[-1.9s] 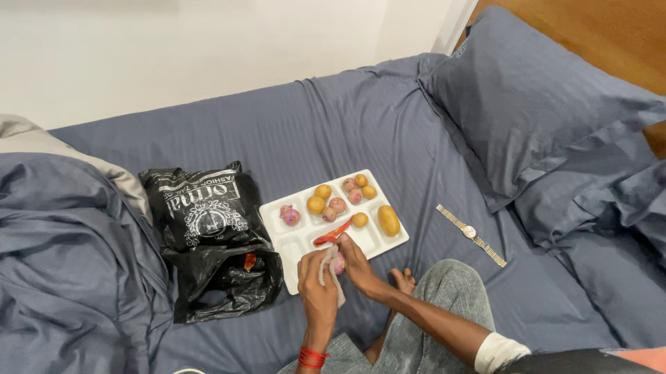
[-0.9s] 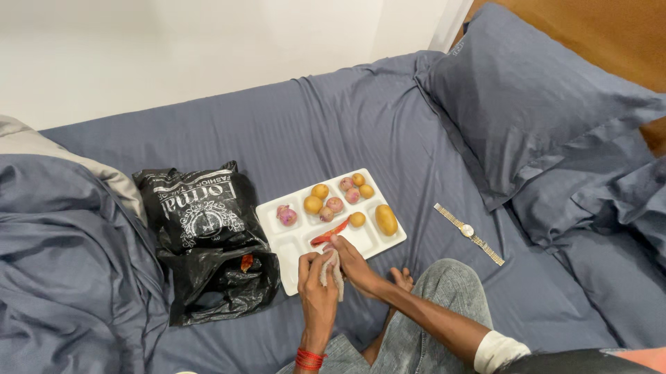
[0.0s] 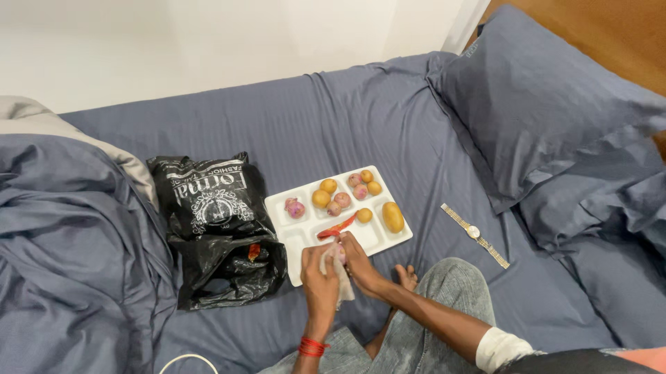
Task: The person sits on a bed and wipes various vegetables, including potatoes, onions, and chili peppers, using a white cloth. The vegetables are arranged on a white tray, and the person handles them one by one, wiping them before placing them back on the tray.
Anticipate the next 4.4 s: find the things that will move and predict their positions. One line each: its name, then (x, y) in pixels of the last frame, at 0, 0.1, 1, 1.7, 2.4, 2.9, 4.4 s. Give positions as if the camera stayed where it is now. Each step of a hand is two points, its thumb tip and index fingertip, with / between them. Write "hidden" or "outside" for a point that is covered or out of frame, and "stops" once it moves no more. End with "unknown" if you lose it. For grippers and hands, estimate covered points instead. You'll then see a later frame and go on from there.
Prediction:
right hand: (343, 238)/(335, 244) (344, 237)/(337, 246) (354, 224)/(333, 246) (348, 240)/(336, 249) (354, 227)/(340, 227) (344, 245)/(339, 250) (353, 229)/(344, 242)

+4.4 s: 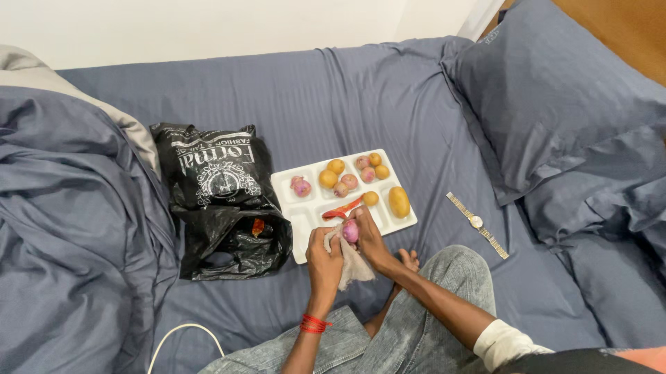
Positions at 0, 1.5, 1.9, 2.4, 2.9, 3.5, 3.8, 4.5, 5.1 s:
white cloth: (351, 260) (335, 252) (335, 251) (343, 276) (343, 286) (346, 279) (339, 257) (336, 236) (343, 242)
purple onion: (351, 231) (286, 184) stops
short dark red chili pepper: (258, 226) (258, 226) (258, 226) hidden hidden (279, 224) (342, 216) (338, 215) (335, 220)
left hand: (336, 234)/(332, 232) (329, 235)/(326, 232) (328, 233)/(326, 230) (335, 247)/(332, 245) (336, 248)/(334, 246) (339, 247)/(336, 244) (324, 236)/(322, 236) (331, 231)/(327, 222) (340, 236)/(332, 225)
right hand: (360, 211)/(350, 223) (285, 191)/(276, 184) (285, 175)/(280, 169) (251, 243)/(237, 239) (257, 227)/(245, 222) (286, 228)/(279, 227) (347, 219)/(341, 215) (341, 225)/(342, 223) (339, 239)/(332, 229)

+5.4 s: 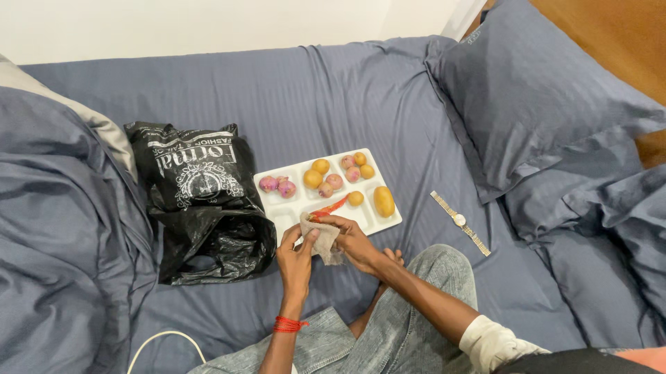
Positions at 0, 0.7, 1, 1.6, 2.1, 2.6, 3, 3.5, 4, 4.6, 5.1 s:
white cloth: (324, 239) (310, 235) (315, 234) (316, 238) (319, 242) (317, 244) (309, 241) (301, 238) (303, 238) (308, 239) (299, 230)
short dark red chili pepper: (314, 218) (300, 224) (303, 225) (311, 229) (306, 228) (304, 228) hidden hidden hidden (303, 225) (322, 211)
left hand: (315, 231)/(309, 224) (307, 228)/(309, 227) (319, 235)/(315, 228) (313, 233)/(310, 229) (319, 235)/(313, 233) (314, 234)/(312, 230) (307, 232)/(308, 232) (298, 229)/(299, 228) (303, 231)/(302, 226) (308, 233)/(306, 228) (294, 223)/(295, 218)

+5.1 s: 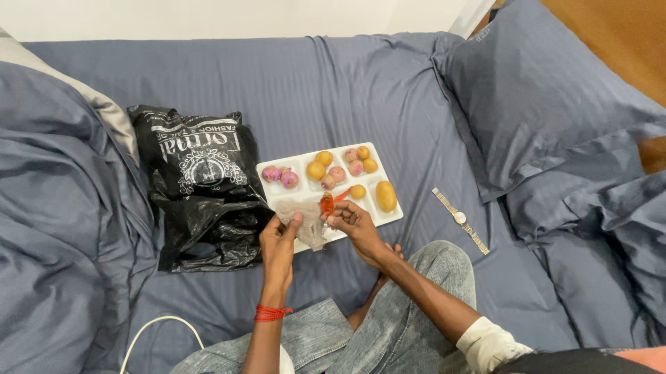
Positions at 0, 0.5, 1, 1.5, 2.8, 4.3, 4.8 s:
white cloth: (304, 222) (323, 225) (323, 231) (326, 235) (335, 243) (323, 253) (316, 251)
short dark red chili pepper: (327, 205) (325, 204) (324, 209) (326, 213) (356, 190) (338, 203) (331, 202)
left hand: (299, 216)/(300, 211) (316, 225)/(314, 226) (326, 223)/(321, 214) (327, 224)/(319, 227) (336, 232)/(325, 244) (312, 221)/(314, 233) (306, 223)/(305, 233)
right hand: (332, 220)/(330, 209) (333, 217)/(334, 211) (327, 221)/(324, 214) (330, 217)/(329, 215) (357, 188)/(360, 193) (343, 202)/(341, 200) (341, 212)/(340, 208)

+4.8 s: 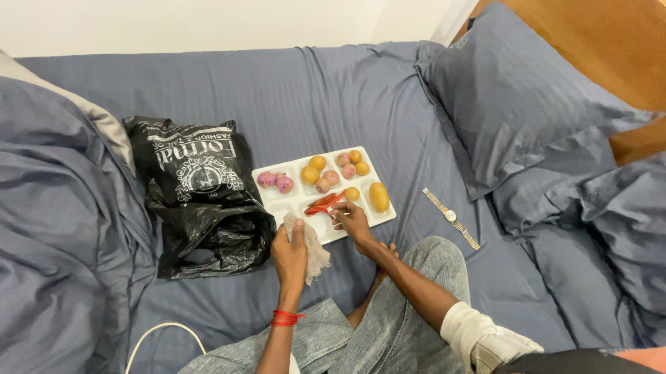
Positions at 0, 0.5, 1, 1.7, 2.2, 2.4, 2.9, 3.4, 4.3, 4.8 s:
white cloth: (310, 247) (306, 236) (296, 241) (298, 241) (300, 241) (307, 242) (312, 263) (318, 237) (337, 258) (334, 259)
long bright red chili pepper: hidden hidden hidden hidden (226, 232) (255, 238) (318, 210) (325, 202) (312, 229) (308, 222)
left hand: (299, 221)/(299, 232) (307, 230)/(301, 232) (305, 249)/(306, 240) (307, 251)/(306, 244) (303, 248)/(304, 239) (305, 245)/(303, 243) (307, 238)/(306, 239) (316, 243)/(312, 236) (336, 257)/(329, 246) (332, 248)/(325, 251)
right hand: (333, 211)/(332, 208) (324, 191)/(317, 185) (253, 240)/(238, 243) (255, 206)/(253, 202) (242, 222)/(240, 219) (279, 192)/(277, 189) (351, 206)/(348, 205) (362, 205)/(356, 206) (338, 247)/(330, 232) (329, 245)/(323, 237)

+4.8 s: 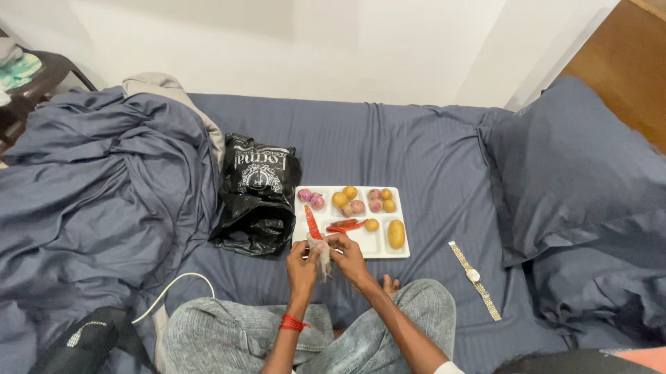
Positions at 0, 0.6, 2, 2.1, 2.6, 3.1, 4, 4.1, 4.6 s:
white cloth: (321, 256) (325, 239) (321, 227) (319, 228) (318, 227) (325, 238) (324, 232) (324, 232) (319, 228)
long bright red chili pepper: (312, 223) (330, 210) (321, 211) (323, 211) (325, 216) (324, 210) (321, 211) stops
left hand: (320, 246)/(317, 248) (324, 225)/(323, 224) (315, 222)/(317, 214) (314, 220)/(318, 212) (314, 221)/(316, 215) (322, 229)/(325, 218) (322, 224)/(322, 218) (319, 222)/(320, 218) (314, 218)/(315, 213)
right hand: (327, 249)/(324, 242) (330, 243)/(327, 233) (330, 239)/(325, 228) (332, 240)/(328, 228) (331, 233)/(326, 224) (329, 232)/(331, 219) (330, 238)/(332, 222) (330, 236)/(330, 222) (328, 239)/(323, 220)

